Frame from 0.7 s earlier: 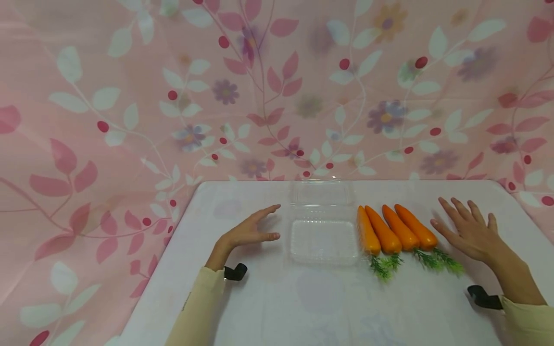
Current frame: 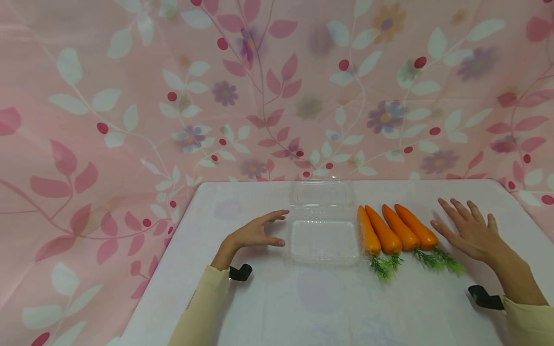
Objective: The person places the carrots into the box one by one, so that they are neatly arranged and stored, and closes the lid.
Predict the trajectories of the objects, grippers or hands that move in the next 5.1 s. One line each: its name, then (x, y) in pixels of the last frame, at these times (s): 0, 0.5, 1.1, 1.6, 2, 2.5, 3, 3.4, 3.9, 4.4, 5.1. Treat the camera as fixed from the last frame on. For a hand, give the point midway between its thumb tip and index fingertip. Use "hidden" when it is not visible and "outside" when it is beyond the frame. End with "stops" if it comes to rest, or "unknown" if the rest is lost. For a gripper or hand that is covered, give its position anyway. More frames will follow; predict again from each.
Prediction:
orange carrot with green leaves: (418, 229) (418, 229) (418, 229) (418, 229) (417, 228) (420, 229) (425, 228) (428, 227) (427, 227) (432, 227) (440, 225)
right hand: (437, 213) (433, 214) (431, 217) (425, 224) (422, 230) (427, 232) (432, 233) (437, 231) (436, 231) (440, 228) (450, 226)

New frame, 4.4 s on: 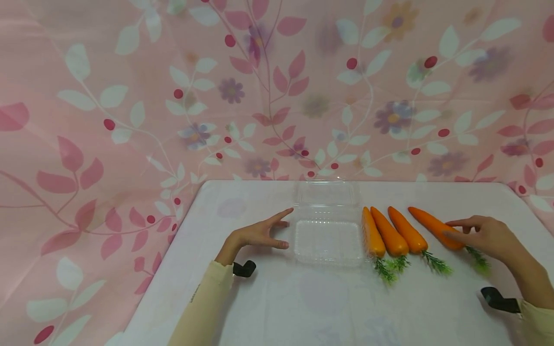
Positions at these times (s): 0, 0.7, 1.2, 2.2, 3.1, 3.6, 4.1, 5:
orange carrot with green leaves: (439, 230) (447, 228) (453, 234) (447, 230) (444, 230) stops
right hand: (447, 231) (458, 230) (463, 233) (456, 234) (449, 220) (452, 222) (449, 225) (445, 225)

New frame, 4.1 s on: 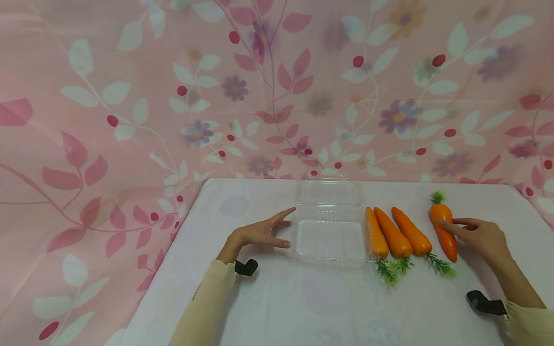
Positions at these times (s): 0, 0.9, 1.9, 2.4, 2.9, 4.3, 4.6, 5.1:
orange carrot with green leaves: (444, 231) (447, 230) (445, 222) (432, 216) (415, 217) (374, 221) (364, 222) (354, 226)
right hand: (454, 226) (450, 227) (446, 218) (432, 213) (414, 214) (371, 219) (360, 222) (346, 226)

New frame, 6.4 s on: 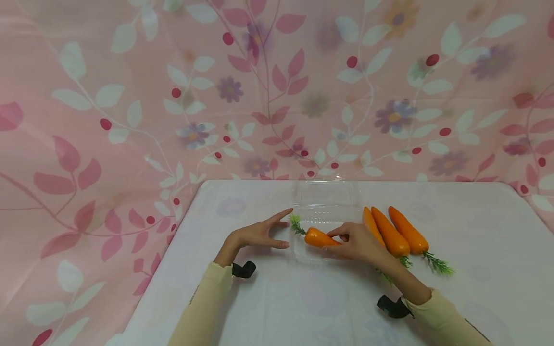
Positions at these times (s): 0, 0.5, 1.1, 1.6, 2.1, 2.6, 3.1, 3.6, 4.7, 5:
right hand: (324, 246) (323, 251) (323, 253) (324, 252) (330, 243) (342, 235) (359, 228) (373, 224) (397, 225) (401, 227)

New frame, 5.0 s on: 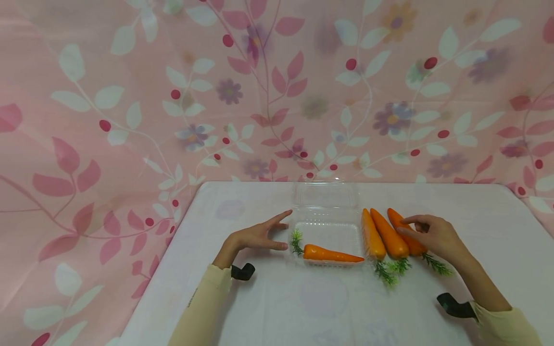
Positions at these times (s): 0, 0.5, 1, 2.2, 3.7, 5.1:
orange carrot with green leaves: (408, 233) (408, 233) (410, 233) (421, 231) (428, 232) (433, 235)
right hand: (401, 229) (404, 231) (407, 231) (421, 230) (435, 232) (436, 231)

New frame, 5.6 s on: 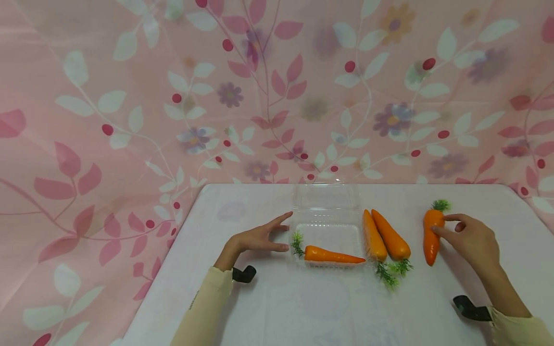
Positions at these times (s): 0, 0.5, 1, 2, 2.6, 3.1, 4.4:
orange carrot with green leaves: (432, 235) (429, 235) (430, 236) (431, 234) (430, 229) (426, 226) (405, 224)
right hand: (441, 227) (438, 227) (430, 232) (432, 233) (430, 229) (424, 225) (402, 224)

